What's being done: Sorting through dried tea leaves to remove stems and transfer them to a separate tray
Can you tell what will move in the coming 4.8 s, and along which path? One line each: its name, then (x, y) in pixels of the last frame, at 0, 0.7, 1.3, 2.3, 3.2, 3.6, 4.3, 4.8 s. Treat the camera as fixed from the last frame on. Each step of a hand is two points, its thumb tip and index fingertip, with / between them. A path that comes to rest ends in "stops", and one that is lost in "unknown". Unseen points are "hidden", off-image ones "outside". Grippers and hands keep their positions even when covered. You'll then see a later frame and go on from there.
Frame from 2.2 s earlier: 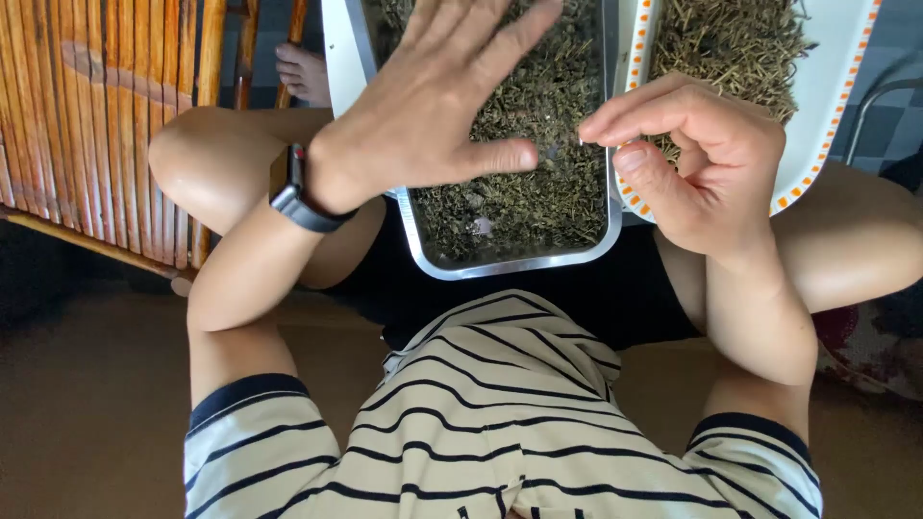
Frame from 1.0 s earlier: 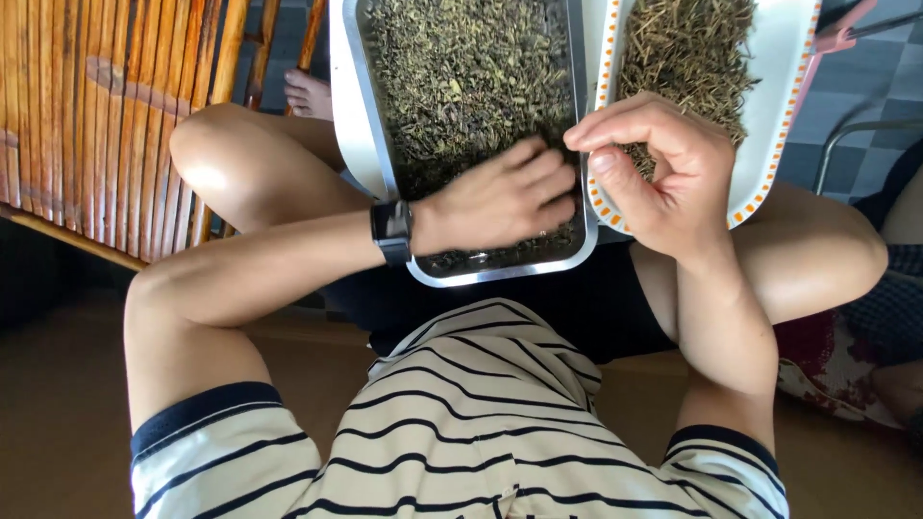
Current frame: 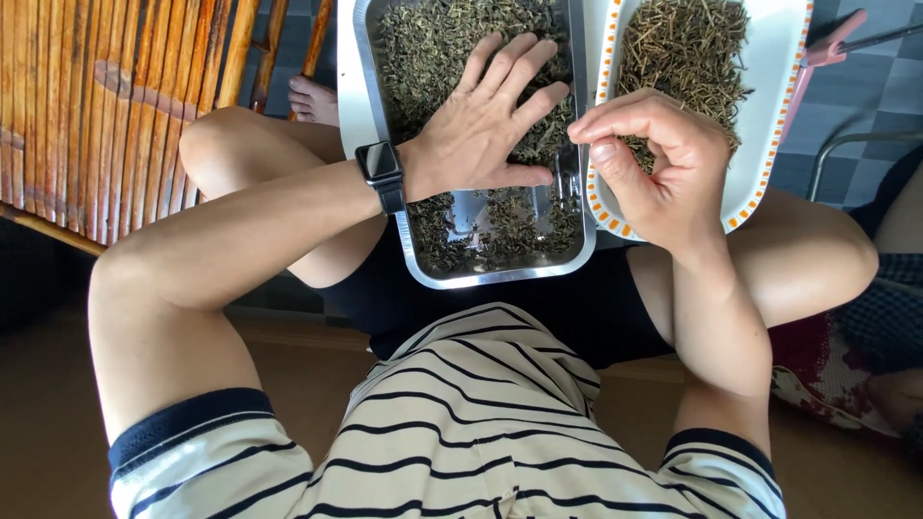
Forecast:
handful of dried tea leaves: hidden (505, 122) (511, 138) (513, 169) (501, 167) stops
left hand: (547, 179)/(564, 83) (516, 110)/(516, 95) (509, 82)/(550, 105) (515, 112)/(550, 133) (509, 100)/(516, 156) (511, 105)/(514, 157) (517, 113)/(515, 161) (516, 110)/(525, 169)
right hand: (586, 144)/(587, 138) (564, 150)/(566, 141) (595, 151)/(601, 139) (513, 177)/(527, 156) (485, 220)/(514, 133) (485, 221)/(511, 135) (490, 206)/(515, 141) (496, 198)/(501, 183)

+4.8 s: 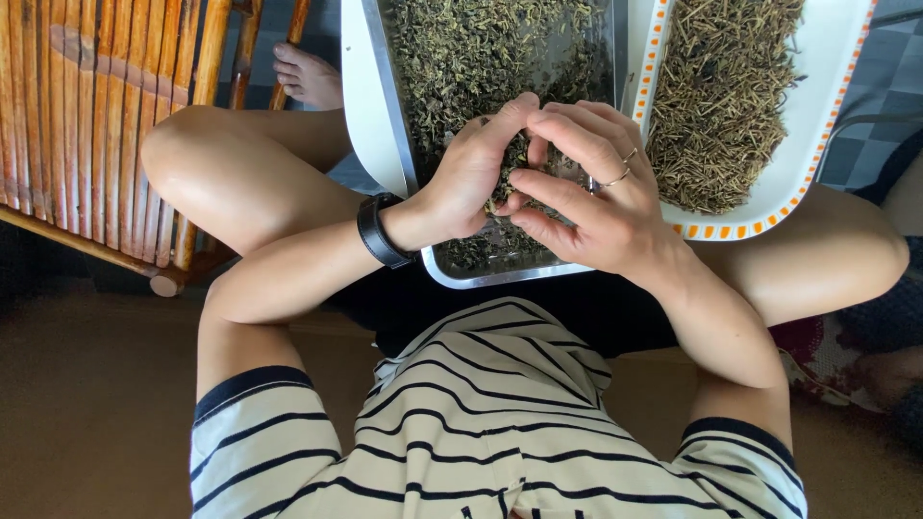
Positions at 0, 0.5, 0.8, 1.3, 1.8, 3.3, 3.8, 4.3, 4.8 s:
handful of dried tea leaves: (512, 161) (511, 161) (510, 164) (514, 147) (516, 145) (519, 143) (509, 158) (509, 156) (505, 115)
left hand: (525, 96)/(533, 159) (519, 99)/(535, 151) (523, 100)/(537, 144) (510, 83)/(545, 122) (509, 81)/(551, 111) (504, 79)/(539, 104) (517, 84)/(539, 123) (519, 84)/(539, 124) (500, 37)/(554, 100)
right hand: (502, 190)/(509, 175) (494, 193)/(504, 181) (498, 187)/(509, 188) (506, 177)/(541, 162) (532, 168)/(561, 153) (492, 175)/(529, 90) (511, 163)/(519, 158) (513, 162)/(516, 159) (566, 160)/(588, 134)

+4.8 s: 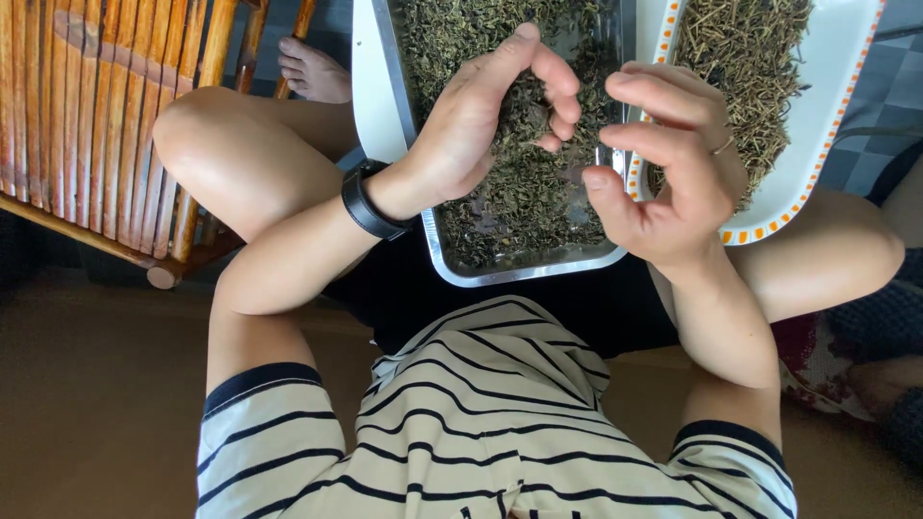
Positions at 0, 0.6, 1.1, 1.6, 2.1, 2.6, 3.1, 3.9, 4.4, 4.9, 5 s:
handful of dried tea leaves: (522, 112) (515, 68) (516, 77) (526, 84) (547, 139) (553, 142) (550, 146) (548, 139) (550, 140) (546, 131) hidden
left hand: (521, 34)/(572, 100) outside/(587, 12) outside/(591, 2) (503, 18)/(601, 1) (531, 64)/(631, 59) (525, 63)/(633, 62) (531, 67)/(636, 62) (519, 59)/(623, 50) (515, 53)/(624, 54) (540, 77)/(615, 47) (555, 71)/(603, 32)
right hand: (581, 160)/(605, 134) (626, 146)/(643, 134) (616, 147)/(631, 135) (578, 159)/(590, 133) (526, 162)/(547, 131) (525, 163)/(547, 161) (548, 148)/(548, 162) (544, 158)/(556, 152) (550, 156)/(556, 164) (575, 152)/(578, 161) (592, 159)/(602, 173)

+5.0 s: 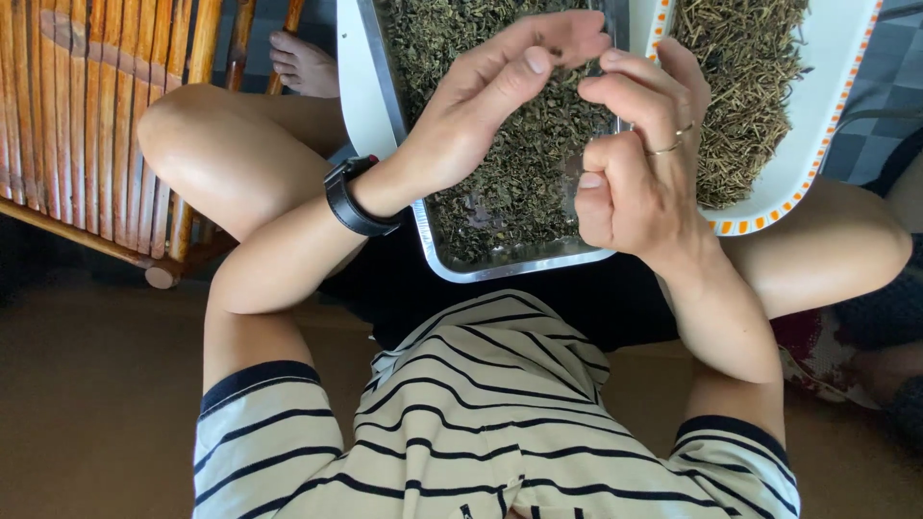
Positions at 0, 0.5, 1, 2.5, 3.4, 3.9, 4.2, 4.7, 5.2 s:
handful of dried tea leaves: hidden hidden hidden hidden (508, 97) (528, 108) (528, 116) (530, 119) (530, 133)
left hand: (544, 62)/(592, 20) (512, 12)/(499, 18) (488, 28)/outside (480, 24)/outside (525, 118)/(554, 100) (502, 118)/(571, 79) (515, 108)/(576, 76) (518, 108)/(573, 73) (540, 117)/(576, 103)
right hand: (585, 151)/(596, 165) (602, 171)/(611, 170) (577, 151)/(578, 166) (709, 90)/(714, 105) (737, 49)/(774, 103) (633, 91)/(647, 99) (570, 120)/(570, 122) (577, 116)/(574, 133) (580, 118)/(588, 121)

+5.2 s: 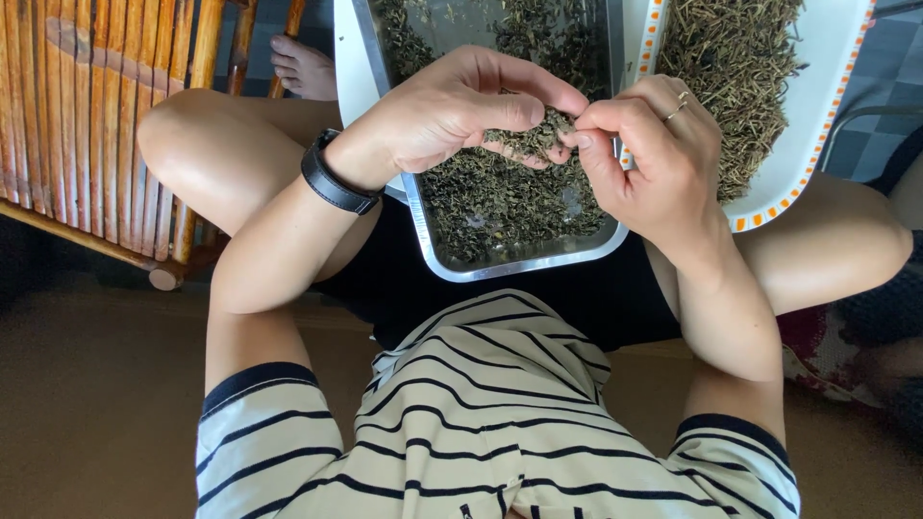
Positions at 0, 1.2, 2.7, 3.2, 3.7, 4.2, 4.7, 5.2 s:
handful of dried tea leaves: (531, 134) (522, 99) (533, 115) (533, 110) (532, 104) (533, 103) (533, 104) (516, 105)
thin tea stem: hidden hidden hidden hidden hidden hidden (544, 142) (590, 130)
left hand: (540, 118)/(577, 104) (521, 58)/(571, 44) (523, 45)/(585, 78) (513, 42)/(587, 71) (514, 38)/(583, 63) (515, 42)/(579, 61) (513, 51)/(576, 62) (554, 120)/(574, 94)
right hand: (581, 119)/(588, 122) (570, 128)/(562, 138) (609, 105)/(595, 107) (555, 130)/(545, 135) (553, 137)/(552, 120) (552, 129)/(552, 126) (566, 122)/(557, 132) (601, 134)/(599, 134)

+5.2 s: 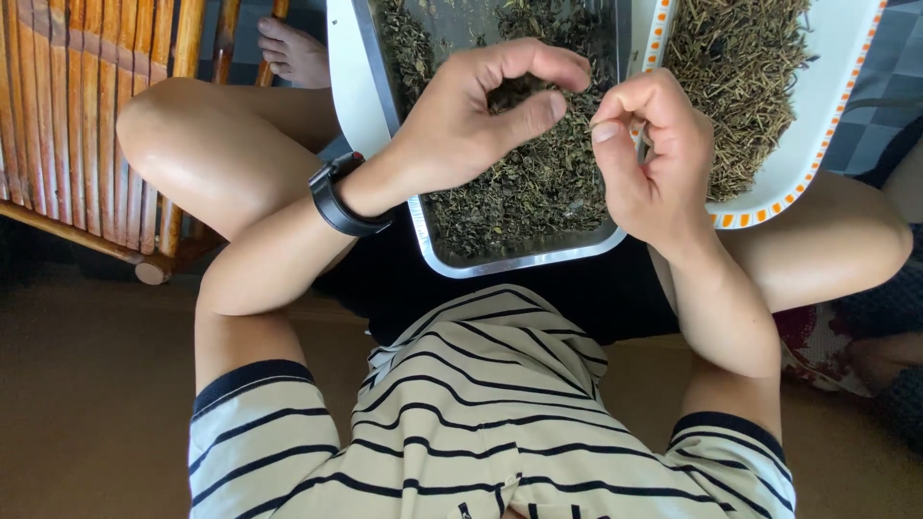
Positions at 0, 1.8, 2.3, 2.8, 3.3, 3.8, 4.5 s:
thin tea stem: (594, 123) (785, 55) (776, 74) (730, 99) hidden hidden hidden
left hand: (559, 112)/(580, 85) (493, 9)/(478, 7) (517, 186)/(542, 84) (470, 135)/(508, 82) (460, 17)/outside (465, 44)/(479, 55) (470, 28)/(489, 21)
right hand: (606, 126)/(604, 126) (823, 45)/(814, 51) (794, 75)/(790, 73) (768, 85)/(789, 84) (723, 33)/(742, 17) (515, 154)/(529, 105) (494, 172)/(495, 83)

